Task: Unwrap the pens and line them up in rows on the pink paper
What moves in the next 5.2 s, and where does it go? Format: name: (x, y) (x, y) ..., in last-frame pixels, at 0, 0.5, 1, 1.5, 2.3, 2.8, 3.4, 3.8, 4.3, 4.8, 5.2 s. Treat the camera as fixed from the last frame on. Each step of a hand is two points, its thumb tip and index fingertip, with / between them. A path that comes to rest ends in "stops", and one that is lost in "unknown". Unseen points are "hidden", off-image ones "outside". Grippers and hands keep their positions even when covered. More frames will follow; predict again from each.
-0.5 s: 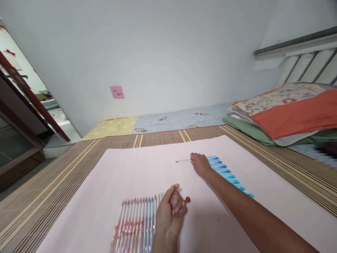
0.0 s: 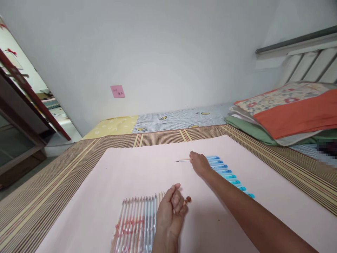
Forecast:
peach pen top with brown bear: (186, 201) (187, 202) (187, 202) (187, 202) (181, 201) (179, 199) (184, 163) stops
left hand: (176, 183)/(179, 186) (177, 183)/(179, 186) (177, 183)/(179, 187) (177, 183)/(180, 186) (169, 182)/(176, 183) (171, 181)/(178, 181) (168, 184)/(171, 182) (168, 184)/(171, 182) (169, 185)/(172, 183) (170, 185)/(173, 184) (165, 184)/(166, 181)
right hand: (192, 159)/(191, 159) (197, 160)/(193, 159) (188, 160)/(186, 161) (187, 158)/(186, 160) (184, 168)/(180, 167) (182, 197)/(176, 197) (186, 163)/(184, 165) (186, 161)/(184, 163) (186, 161)/(183, 159) (187, 160)/(186, 161) (186, 161)/(186, 160)

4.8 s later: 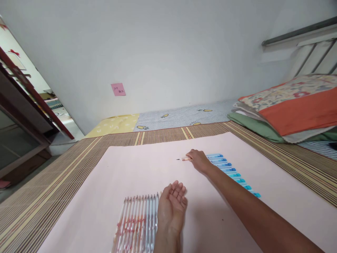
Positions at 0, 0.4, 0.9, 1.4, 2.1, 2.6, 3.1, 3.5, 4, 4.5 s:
peach pen top with brown bear: hidden hidden (169, 238) (169, 238) (169, 238) (169, 238) (169, 238) (170, 238) (180, 221) (191, 202)
peach pen barrel: hidden hidden (167, 207) (167, 207) (167, 207) (167, 207) (167, 207) (168, 205) (172, 200) (177, 193)
left hand: (173, 184)/(176, 182) (167, 183)/(169, 179) (153, 182)/(154, 178) (152, 182)/(154, 178) (135, 181)/(129, 194) (140, 183)/(135, 195) (128, 186)/(124, 198) (133, 185)/(128, 196) (142, 182)/(138, 191) (180, 186)/(176, 191)
right hand: (189, 158)/(188, 160) (188, 160)/(189, 158) (185, 160)/(184, 159) (185, 159)/(183, 158) (188, 210)/(188, 215) (181, 200)/(184, 206) (174, 208)/(172, 206) (173, 218)/(163, 202) (187, 207)/(178, 195) (187, 193)/(184, 191)

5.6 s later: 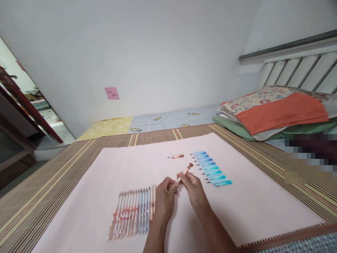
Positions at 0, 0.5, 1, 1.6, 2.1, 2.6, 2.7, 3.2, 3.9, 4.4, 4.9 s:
peach pen top with brown bear: (187, 170) (187, 169) (189, 168) (185, 166) (186, 165) (161, 169) (161, 168) (157, 171) (160, 168) (160, 169) (169, 162)
peach pen barrel: (177, 183) (178, 181) (179, 181) (178, 179) (181, 180) (176, 189) (173, 185) (170, 183) (170, 183) (168, 182) (173, 187)
left hand: (178, 181)/(176, 189) (178, 180)/(176, 188) (179, 180)/(176, 190) (177, 177)/(177, 187) (179, 178)/(177, 185) (167, 175)/(169, 179) (167, 175)/(170, 177) (167, 175)/(170, 180) (166, 175)/(169, 176) (168, 176)/(167, 182) (172, 179)/(174, 180)
right hand: (179, 172)/(177, 176) (181, 173)/(175, 176) (181, 171)/(176, 178) (186, 169)/(175, 174) (182, 171)/(178, 179) (175, 178)/(171, 194) (174, 180)/(173, 196) (170, 183)/(171, 196) (170, 182)/(168, 193) (168, 183)/(168, 195) (173, 178)/(171, 193)

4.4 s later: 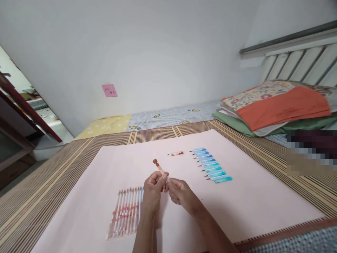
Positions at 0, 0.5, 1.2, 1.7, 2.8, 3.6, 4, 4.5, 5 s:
peach pen top with brown bear: (158, 167) (168, 160) (183, 165) (188, 165) (192, 166) (166, 187) (167, 186) (168, 188) (170, 194)
peach pen barrel: (167, 180) (172, 185) (175, 181) (174, 182) (169, 180) (161, 175) (166, 175) (170, 173) (169, 173)
white pen refill: hidden hidden hidden (179, 176) (174, 169) (165, 164) (172, 165) (194, 166) (178, 177)
left hand: (167, 173)/(166, 179) (172, 176)/(173, 178) (178, 178)/(175, 184) (177, 177)/(176, 183) (170, 174)/(172, 178) (160, 170)/(164, 174) (167, 172)/(167, 178) (166, 171)/(170, 177) (166, 171)/(171, 177)
right hand: (167, 181)/(167, 192) (172, 175)/(170, 191) (175, 172)/(179, 178) (180, 169)/(177, 170) (188, 164)/(186, 166) (161, 180)/(165, 195) (178, 167)/(177, 169) (205, 158)/(201, 162) (184, 164)/(183, 174)

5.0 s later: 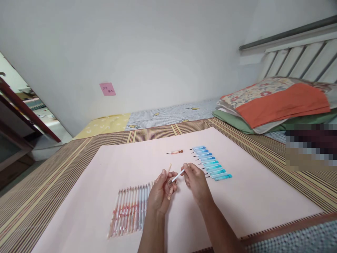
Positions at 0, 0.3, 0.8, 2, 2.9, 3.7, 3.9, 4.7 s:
peach pen top with brown bear: (171, 193) (170, 185) (170, 193) (164, 186) (164, 187) (163, 186) (162, 186) (165, 186)
peach pen barrel: (169, 171) (164, 171) (173, 175) (178, 156) stops
white pen refill: (178, 176) (171, 176) (176, 188) (166, 180) (167, 178) (167, 173) (175, 160) (176, 157)
left hand: (166, 170)/(171, 176) (163, 168)/(167, 174) (171, 171)/(175, 179) (160, 170)/(162, 172) (159, 171)/(162, 172) (155, 169)/(159, 171) (155, 170)/(158, 171) (158, 171)/(161, 171)
right hand: (184, 162)/(183, 172) (177, 166)/(176, 172) (177, 172)/(175, 168) (183, 155)/(181, 156) (182, 153)/(180, 154) (176, 170)/(175, 174) (183, 159)/(182, 161) (184, 154)/(184, 154)

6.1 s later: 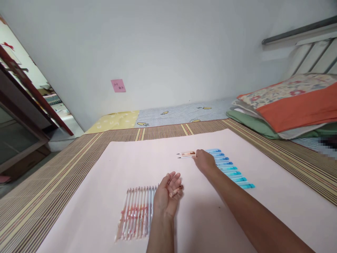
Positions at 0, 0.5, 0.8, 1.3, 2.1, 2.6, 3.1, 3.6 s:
peach pen top with brown bear: (176, 190) (176, 190) (177, 187) (184, 178) (181, 176) (172, 174) (188, 173) (190, 175)
left hand: (170, 173)/(173, 173) (169, 173)/(173, 173) (167, 172)/(172, 173) (187, 176)/(186, 177) (190, 177)/(188, 182) (183, 172)/(178, 181) (185, 171)/(192, 179) (187, 172)/(194, 181)
right hand: (194, 156)/(196, 155) (194, 156)/(197, 155) (187, 158)/(188, 163) (181, 171)/(184, 176) (197, 158)/(183, 163) (183, 175)/(181, 176) (190, 167)/(189, 169) (193, 170)/(189, 175)

